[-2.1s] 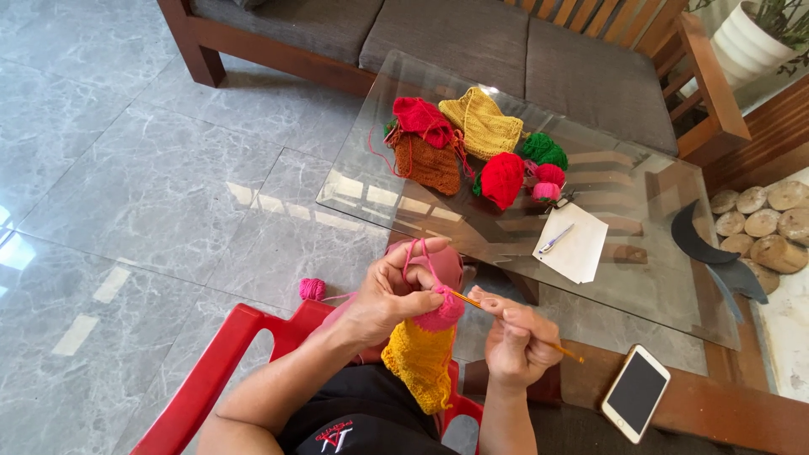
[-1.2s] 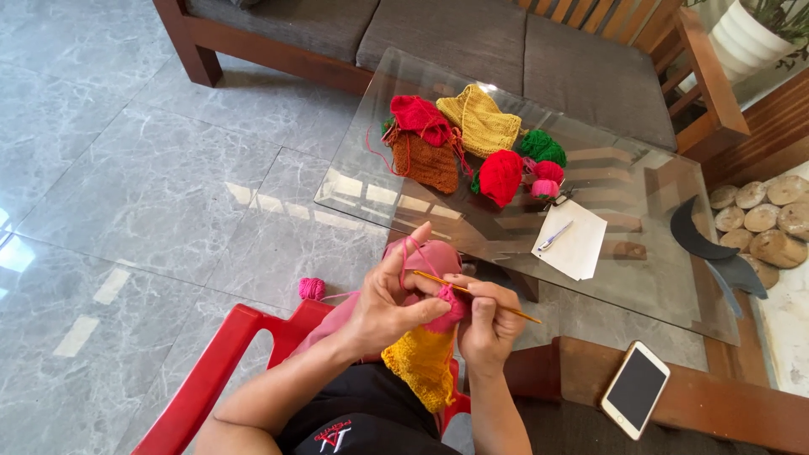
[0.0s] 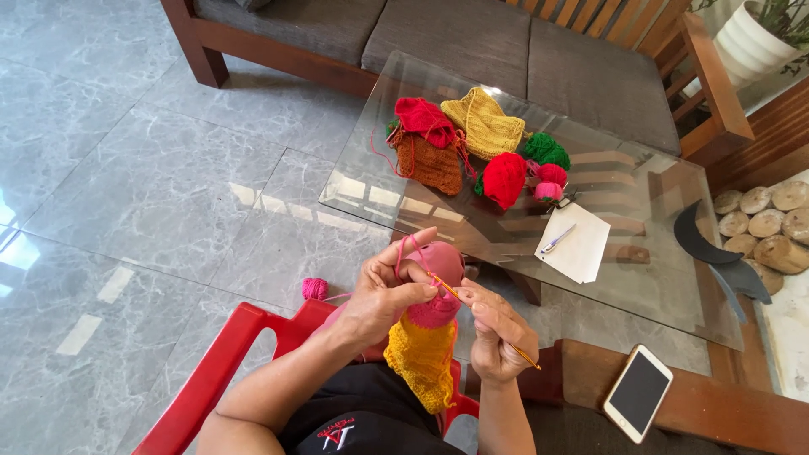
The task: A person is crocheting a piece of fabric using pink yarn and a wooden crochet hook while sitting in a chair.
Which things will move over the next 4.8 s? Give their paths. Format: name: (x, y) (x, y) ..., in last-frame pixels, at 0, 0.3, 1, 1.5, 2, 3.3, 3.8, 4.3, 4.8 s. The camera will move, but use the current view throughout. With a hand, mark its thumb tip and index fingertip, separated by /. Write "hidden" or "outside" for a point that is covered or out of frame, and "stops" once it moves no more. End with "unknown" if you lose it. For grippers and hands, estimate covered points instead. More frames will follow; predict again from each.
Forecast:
golden crochet hook: (485, 321) (496, 328) (484, 294) (519, 274) (496, 274) (504, 269) (510, 286) (520, 281) (509, 290)
pink and yellow crocheted fabric: (423, 348) (423, 347) (433, 347) (470, 352) (404, 336) (399, 332) (400, 339) (405, 321) (403, 335)
left hand: (437, 289)/(434, 231) (427, 292)/(439, 241) (445, 306)/(451, 241) (473, 315)/(483, 215) (427, 283)/(456, 227) (468, 283)/(449, 205) (474, 293)/(448, 217) (434, 261)/(439, 261) (470, 303)/(442, 216)
right hand: (484, 316)/(476, 312) (494, 327)/(483, 320) (486, 288)/(465, 281) (556, 262)/(517, 272) (507, 262)/(491, 273) (519, 267)/(499, 269) (521, 286)/(502, 284) (538, 279)/(523, 279) (504, 277)/(491, 278)

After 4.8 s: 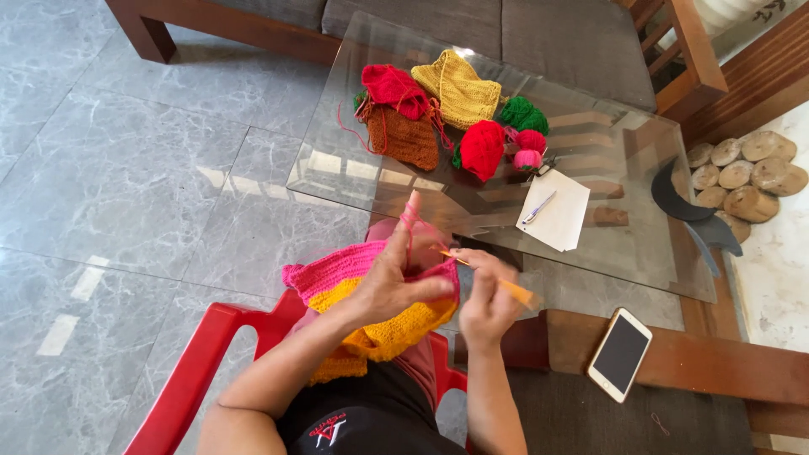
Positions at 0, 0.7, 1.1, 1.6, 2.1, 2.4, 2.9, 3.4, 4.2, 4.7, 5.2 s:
golden crochet hook: (487, 274) (489, 265) (495, 276) (470, 306) (491, 276) (496, 291) (458, 294) (499, 291) (501, 276) (470, 285) (503, 297)
pink and yellow crocheted fabric: (382, 329) (372, 335) (370, 336) (377, 342) (368, 338) (370, 336) (375, 336) (371, 336) (386, 312) (387, 337) (377, 333)
left hand: (448, 290)/(415, 201) (439, 299)/(429, 210) (433, 299)/(434, 216) (448, 284)/(419, 207) (435, 303)/(440, 228) (432, 290)/(438, 226) (440, 288)/(428, 215) (433, 281)/(439, 245) (411, 261)/(414, 280) (458, 274)/(418, 197) (449, 286)/(431, 198)
right hand: (482, 261)/(468, 263) (508, 259)/(489, 261) (508, 271)/(490, 272) (461, 303)/(459, 291) (510, 269)/(490, 272) (496, 287)/(478, 282) (452, 300)/(444, 284) (508, 288)/(493, 287) (518, 274)/(497, 274) (456, 277)/(460, 272) (508, 298)/(493, 287)

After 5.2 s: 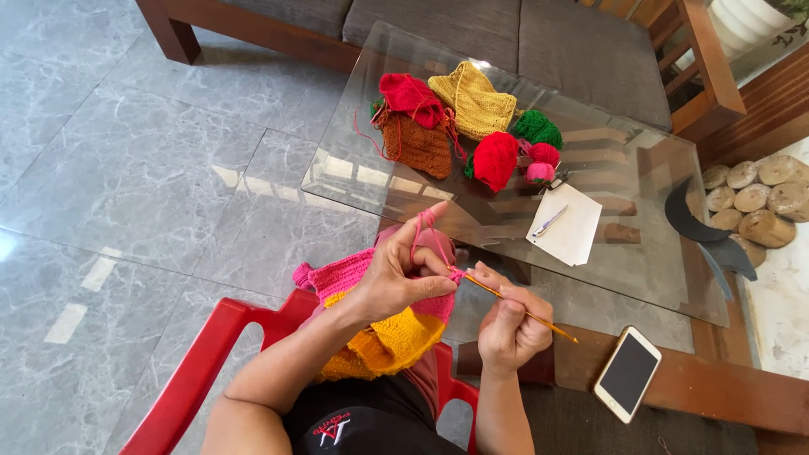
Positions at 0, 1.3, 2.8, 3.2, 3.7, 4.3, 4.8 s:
golden crochet hook: (512, 305) (494, 314) (502, 277) (510, 278) (510, 306) (516, 287) (493, 298)
pink and yellow crocheted fabric: (384, 335) (387, 337) (396, 325) (403, 314) (400, 339) (387, 340) (387, 342)
left hand: (458, 291)/(444, 203) (447, 277)/(452, 223) (463, 279)/(469, 251) (406, 236)/(456, 229) (481, 302)/(445, 206) (450, 302)/(457, 220) (443, 286)/(454, 220)
right hand: (517, 307)/(502, 294) (493, 314)/(485, 301) (518, 277)/(501, 274) (529, 276)/(514, 273) (505, 298)/(502, 294) (534, 283)/(515, 282) (487, 294)/(480, 288)

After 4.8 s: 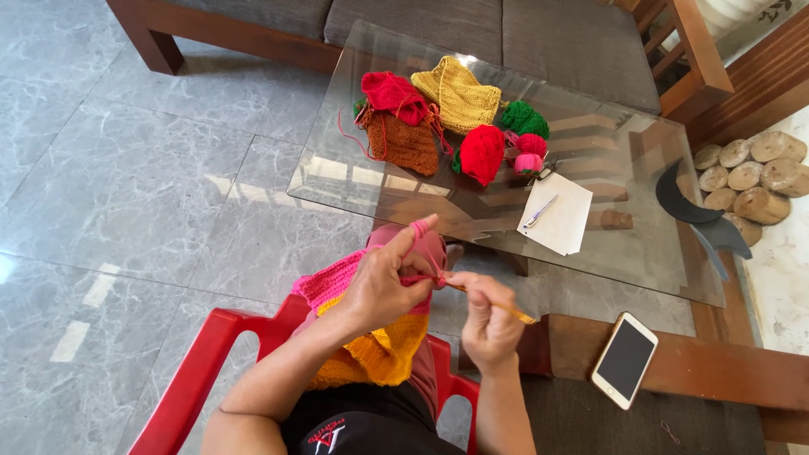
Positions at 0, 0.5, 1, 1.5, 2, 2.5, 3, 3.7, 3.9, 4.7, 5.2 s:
golden crochet hook: (478, 294) (471, 302) (505, 300) (509, 286) (491, 297) (482, 301) (505, 303) (509, 281) (499, 290) (492, 313) (493, 328)
pink and yellow crocheted fabric: (375, 344) (381, 332) (374, 336) (386, 321) (390, 337) (382, 333) (376, 334) (396, 313) (395, 331) (393, 336) (389, 334)
small pink yarn ball: (302, 286) (302, 286) (302, 286) (302, 286) (272, 286) stops
left hand: (429, 284)/(437, 218) (439, 292)/(429, 212) (436, 286)/(444, 238) (420, 259)/(412, 261) (464, 286)/(441, 200) (442, 285)/(429, 204) (433, 276)/(439, 223) (391, 240)/(402, 267) (458, 319)/(426, 190) (440, 267)/(429, 202) (433, 278)/(443, 219)
right hand: (471, 291)/(465, 285) (466, 308)/(460, 291) (515, 296)/(499, 295) (526, 286)/(507, 283) (493, 295)/(482, 287) (481, 302)/(472, 289) (508, 299)/(498, 293) (525, 280)/(509, 277) (515, 292)/(499, 285) (490, 313)/(483, 297) (489, 330)/(480, 317)

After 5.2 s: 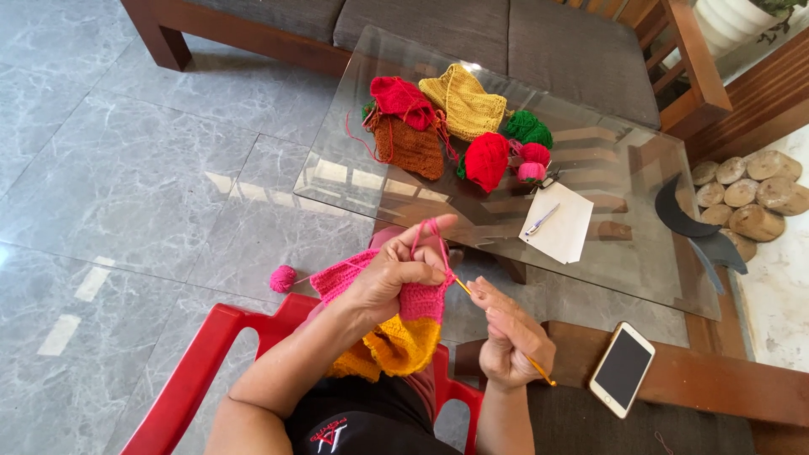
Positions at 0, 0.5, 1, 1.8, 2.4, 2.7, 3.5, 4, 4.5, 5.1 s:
golden crochet hook: (502, 329) (522, 328) (516, 300) (508, 301) (515, 289) (516, 295) (484, 319) (496, 299) (476, 291) (501, 316)
left hand: (442, 278)/(453, 221) (452, 297)/(468, 240) (449, 295)/(462, 235) (470, 291)/(470, 231) (440, 294)/(461, 252) (431, 297)/(456, 261) (445, 286)/(450, 245) (455, 293)/(448, 218) (462, 285)/(438, 211) (450, 282)/(450, 218)
right hand: (498, 330)/(488, 318) (521, 329)/(506, 320) (531, 304)/(516, 295) (520, 301)/(503, 289) (537, 286)/(518, 283) (527, 293)/(510, 288) (481, 328)/(473, 307) (503, 303)/(483, 293) (459, 283)/(463, 277) (502, 316)/(492, 298)

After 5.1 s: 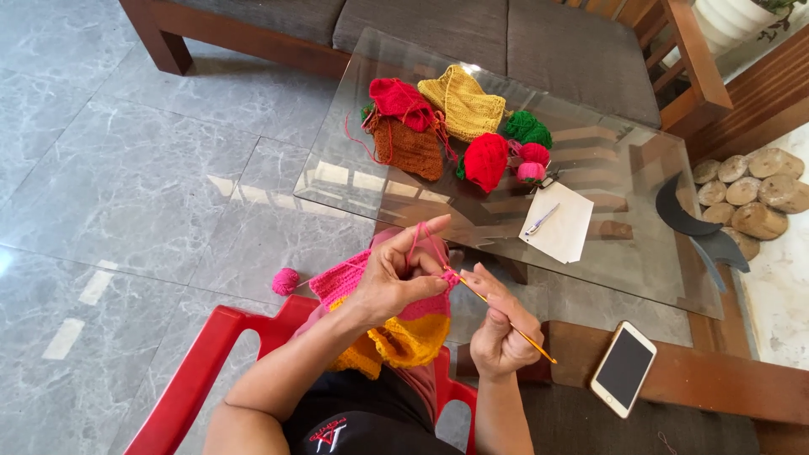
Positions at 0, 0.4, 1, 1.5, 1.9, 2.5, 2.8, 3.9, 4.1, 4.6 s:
golden crochet hook: (499, 315) (506, 297) (517, 283) (493, 301) (494, 302) (515, 325) (508, 326) (500, 310) (513, 291) (515, 298)
pink and yellow crocheted fabric: (397, 332) (400, 332) (403, 315) (409, 339) (405, 331) (396, 330) (388, 330) (402, 332) (397, 331) (387, 337)
small pink yarn ball: (286, 282) (286, 282) (286, 282) (266, 263) stops
left hand: (448, 282)/(447, 218) (454, 289)/(455, 224) (400, 238)/(426, 254) (477, 294)/(430, 200) (447, 274)/(420, 196) (442, 279)/(446, 212) (444, 294)/(454, 225) (467, 298)/(466, 226) (454, 297)/(457, 229) (443, 291)/(461, 261)
right hand: (500, 315)/(490, 297) (512, 296)/(496, 288) (537, 280)/(521, 278) (479, 290)/(477, 287) (494, 308)/(484, 290) (513, 326)/(502, 313) (509, 327)/(496, 319) (507, 313)/(497, 303) (535, 294)/(515, 283) (528, 298)/(506, 292)

